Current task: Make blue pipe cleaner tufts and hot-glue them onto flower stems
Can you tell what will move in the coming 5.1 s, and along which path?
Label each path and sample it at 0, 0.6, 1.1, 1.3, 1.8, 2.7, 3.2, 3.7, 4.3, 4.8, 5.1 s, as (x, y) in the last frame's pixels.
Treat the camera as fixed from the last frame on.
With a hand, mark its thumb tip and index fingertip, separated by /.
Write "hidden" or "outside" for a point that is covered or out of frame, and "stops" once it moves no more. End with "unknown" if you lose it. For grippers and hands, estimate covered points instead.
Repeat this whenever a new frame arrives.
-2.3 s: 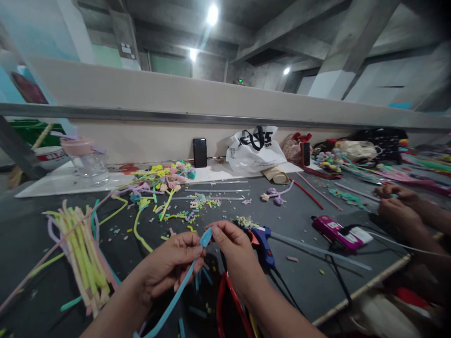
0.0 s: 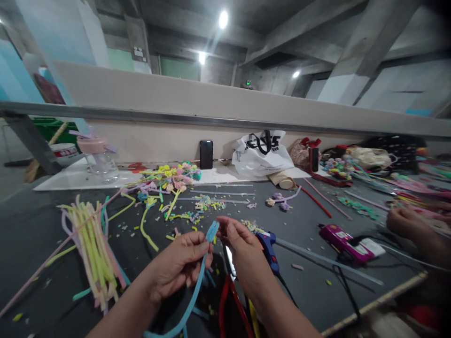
long blue pipe cleaner stem with tuft: (202, 272) (201, 275) (203, 262) (201, 264) (175, 251) (193, 260) (205, 266) (206, 267) (206, 272) stops
blue hot glue gun: (267, 245) (267, 245) (267, 245) (267, 245) (267, 245) (263, 238) (265, 241) (276, 248) (256, 255) stops
left hand: (212, 244)/(209, 249) (212, 245)/(208, 253) (206, 230)/(203, 240) (206, 232)/(205, 242) (190, 223)/(183, 233) (203, 230)/(199, 244) (210, 239)/(203, 247) stops
right hand: (228, 225)/(220, 224) (241, 224)/(235, 210) (220, 246)/(222, 265) (199, 282)/(206, 300) (242, 270)/(236, 277) (267, 246)/(263, 244) (267, 248)/(271, 243) (269, 266)/(258, 250) (254, 275)/(243, 258) (250, 275)/(241, 265) (250, 274)/(242, 261)

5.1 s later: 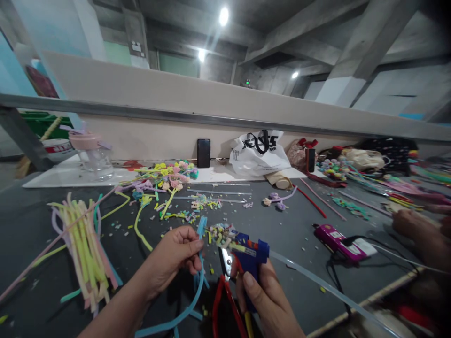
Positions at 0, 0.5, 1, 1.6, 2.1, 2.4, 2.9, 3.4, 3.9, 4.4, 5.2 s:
long blue pipe cleaner stem with tuft: (202, 275) (188, 266) (188, 267) (180, 265) (186, 261) (186, 253) (188, 256) (188, 262) (187, 267) (186, 270) (186, 261)
blue hot glue gun: (247, 255) (259, 247) (252, 242) (246, 251) (252, 239) stops
left hand: (205, 241)/(197, 248) (196, 234)/(190, 242) (196, 235)/(190, 242) (188, 230)/(182, 235) (191, 231)/(186, 241) (192, 227)/(187, 237) (196, 229)/(192, 236) (199, 238)/(196, 245) (200, 242)/(198, 251) (200, 243)/(199, 250) (199, 239)/(193, 250)
right hand: (244, 275)/(236, 261) (262, 251)/(245, 247) (257, 234)/(249, 233) (251, 252)/(251, 261) (191, 255)/(184, 257) (190, 250)/(182, 258) (207, 227)/(203, 232) (208, 224)/(206, 226) (209, 228)/(207, 230) (210, 229)/(208, 232) (212, 216)/(209, 214)

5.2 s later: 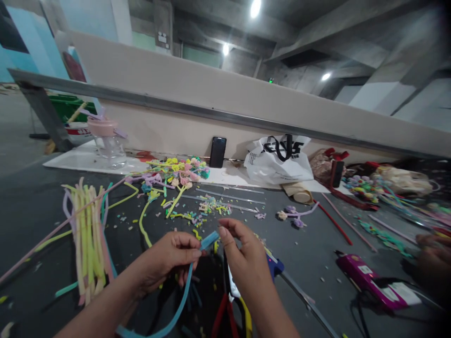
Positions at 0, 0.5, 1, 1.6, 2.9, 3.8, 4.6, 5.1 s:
long blue pipe cleaner stem with tuft: (189, 277) (185, 257) (184, 269) (184, 259) (189, 252) (187, 259) (188, 259) (174, 261)
left hand: (205, 253)/(197, 263) (193, 225)/(193, 229) (198, 229)/(196, 236) (196, 240)/(198, 247) (200, 249)/(203, 237) (201, 251)/(204, 242) (201, 251)/(205, 240) (199, 233)/(194, 242)
right hand: (223, 229)/(219, 225) outside unknown

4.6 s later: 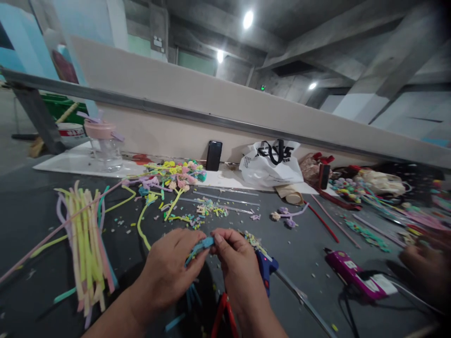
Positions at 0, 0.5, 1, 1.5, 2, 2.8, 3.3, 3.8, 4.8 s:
long blue pipe cleaner stem with tuft: (190, 258) (176, 261) (186, 272) (190, 276) (183, 281) (176, 276) (179, 274) (179, 280) (179, 283)
blue hot glue gun: (266, 266) (266, 266) (266, 266) (266, 266) (266, 266) (261, 264) (266, 272) (258, 282) (258, 282)
left hand: (202, 250)/(206, 239) (199, 233)/(195, 242) (202, 237)/(202, 245) (208, 244)/(207, 247) (210, 247)/(204, 264) (200, 236)/(194, 251) (203, 240)/(197, 255) (205, 240)/(199, 254) (207, 241)/(201, 256)
right hand: (216, 235)/(214, 237) (241, 227)/(232, 227) (230, 229)/(225, 227) (221, 233)/(217, 227) (227, 228)/(221, 223) (260, 272)/(263, 283) (260, 292)/(253, 270) (248, 306)/(240, 281) (246, 305)/(242, 277)

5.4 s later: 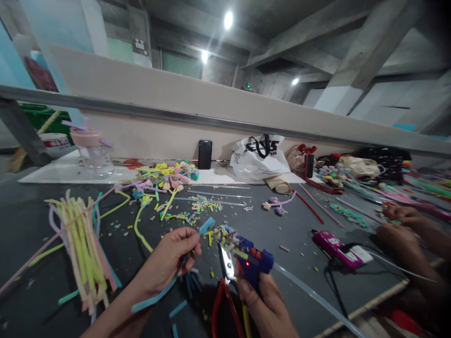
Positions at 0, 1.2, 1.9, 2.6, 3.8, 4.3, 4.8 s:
long blue pipe cleaner stem with tuft: (179, 271) (166, 265) (167, 267) (165, 262) (172, 265) stops
blue hot glue gun: (252, 260) (257, 251) stops
short blue pipe cleaner piece: hidden hidden hidden (190, 243) (198, 239) (207, 231) hidden
left hand: (202, 233)/(197, 248) (190, 227)/(186, 237) (192, 229)/(187, 238) (190, 225)/(185, 233) (196, 229)/(190, 235) (200, 232)/(195, 243) (200, 235)/(195, 246)
right hand: (241, 281)/(236, 269) (260, 249)/(270, 259) (194, 258)/(186, 254) (194, 249)/(192, 247) (205, 233)/(204, 241) (216, 228)/(215, 234) (217, 229)/(216, 233)

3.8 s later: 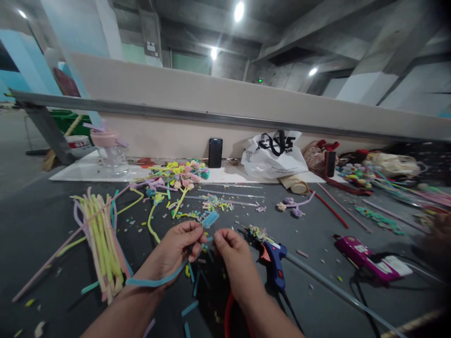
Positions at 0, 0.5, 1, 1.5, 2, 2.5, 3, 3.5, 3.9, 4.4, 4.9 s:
long blue pipe cleaner stem with tuft: (183, 265) (184, 266) (186, 265) (186, 267) (186, 267) (185, 268) (190, 261) (198, 267) (205, 266) (202, 266) (162, 254)
short blue pipe cleaner piece: (209, 239) (218, 232) hidden hidden hidden hidden hidden hidden hidden hidden hidden
left hand: (207, 229)/(202, 236) (212, 233)/(206, 244) (212, 236)/(207, 247) (212, 239)/(207, 250) (210, 239)/(205, 249) (211, 239)/(207, 248) (201, 226)/(199, 226) (207, 225)/(205, 225) (206, 225)/(209, 226) (211, 230)/(210, 236) (184, 213)/(181, 218)
right hand: (216, 234)/(216, 242) (228, 230)/(227, 235) (228, 231)/(227, 235) (226, 232)/(225, 234) (232, 227)/(227, 221) (225, 229)/(223, 227) (198, 252)/(195, 259) (192, 248)/(202, 249) (202, 252)/(206, 257) (196, 258)/(202, 263) (200, 261)/(203, 274)

